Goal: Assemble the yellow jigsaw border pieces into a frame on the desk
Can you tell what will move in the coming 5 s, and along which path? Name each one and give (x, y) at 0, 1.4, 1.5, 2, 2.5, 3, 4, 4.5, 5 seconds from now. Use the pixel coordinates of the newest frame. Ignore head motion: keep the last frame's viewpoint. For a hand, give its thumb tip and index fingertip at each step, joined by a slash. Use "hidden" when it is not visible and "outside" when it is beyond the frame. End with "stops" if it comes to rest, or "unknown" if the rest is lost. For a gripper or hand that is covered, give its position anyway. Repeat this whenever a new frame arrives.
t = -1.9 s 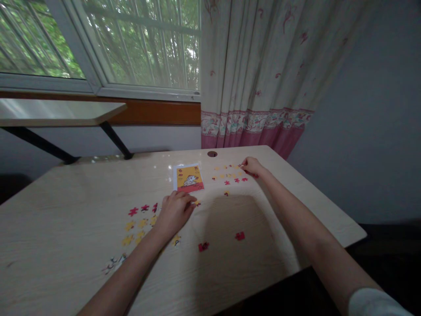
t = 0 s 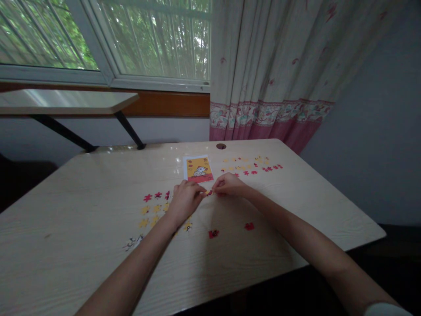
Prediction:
yellow jigsaw piece with red mark: (210, 192) (251, 157) stops
right hand: (215, 192)/(212, 192) (253, 157)/(252, 158) (253, 157)/(253, 159) (275, 158)/(272, 157) (268, 159)/(269, 159) (264, 164)/(268, 163) (272, 159)/(268, 157) stops

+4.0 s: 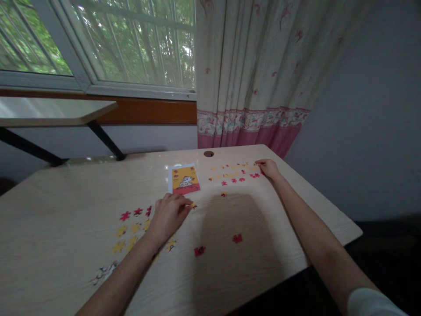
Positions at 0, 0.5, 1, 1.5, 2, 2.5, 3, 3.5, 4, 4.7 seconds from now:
right hand: (260, 165)/(256, 163) (256, 165)/(254, 164) (257, 165)/(256, 165) (257, 165)/(254, 164) (242, 173)/(239, 173) (235, 173)/(234, 173) (248, 171)/(245, 172) (273, 170)/(270, 169) (269, 171)/(265, 170) (268, 171)/(264, 170)

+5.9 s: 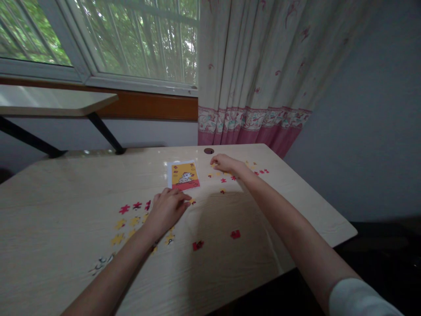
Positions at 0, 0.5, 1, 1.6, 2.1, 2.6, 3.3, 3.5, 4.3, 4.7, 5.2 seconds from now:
yellow jigsaw edge piece: (213, 165) (210, 169) (198, 199) (198, 199) (198, 200) (199, 201) (202, 205) (201, 204) (224, 165) (216, 166) (216, 166)
right hand: (216, 168)/(212, 165) (210, 172)/(208, 171) (197, 200)/(198, 198) (198, 201)/(200, 197) (198, 200)/(199, 199) (200, 199)/(200, 199) (205, 207)/(205, 205) (205, 207)/(205, 203) (227, 168)/(226, 167) (232, 172)/(229, 170) (238, 169)/(236, 169)

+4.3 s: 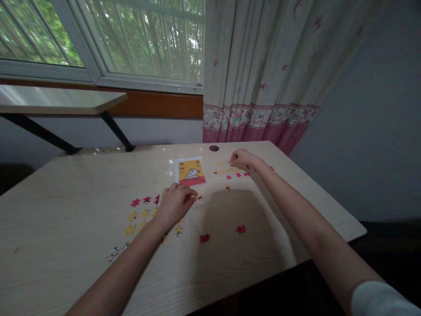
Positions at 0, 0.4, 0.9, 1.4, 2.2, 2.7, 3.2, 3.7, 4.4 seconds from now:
right hand: (232, 165)/(231, 164) (237, 169)/(234, 168) (243, 166)/(241, 167) (244, 171)/(242, 168) (275, 165)/(273, 165) (264, 165)/(261, 163) (258, 168)/(253, 165) (224, 173)/(223, 168) (225, 173)/(222, 170)

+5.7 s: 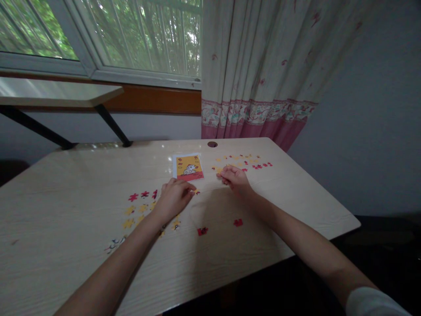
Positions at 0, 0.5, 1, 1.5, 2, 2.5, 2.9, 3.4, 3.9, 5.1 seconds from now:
yellow jigsaw edge piece: (219, 176) (219, 172) (216, 176) (225, 168) (221, 169) (223, 162) (221, 166) stops
plain yellow jigsaw piece: (236, 156) (236, 156) (236, 156) hidden hidden hidden (237, 157) (236, 159) (231, 157) (203, 188)
right hand: (219, 172)/(223, 173) (221, 170)/(225, 171) (216, 176)/(220, 177) (225, 166)/(227, 167) (221, 169)/(221, 168) (227, 161)/(227, 161) (239, 158)/(242, 159) (236, 162)/(239, 162) (233, 157)/(234, 158) (205, 190)/(203, 188)

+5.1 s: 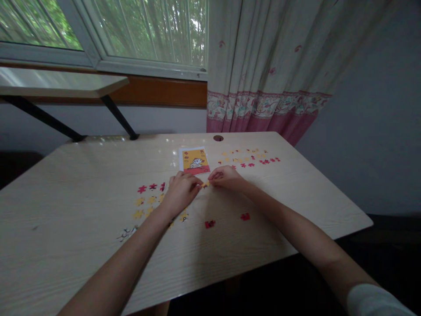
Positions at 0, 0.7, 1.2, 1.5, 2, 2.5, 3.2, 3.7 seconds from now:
right hand: (211, 184)/(209, 182) (211, 184)/(207, 186) (210, 185)/(208, 186) (212, 182)/(209, 183) (239, 167)/(237, 168) (235, 171)/(233, 172) (234, 175)/(231, 172) (234, 178)/(232, 176)

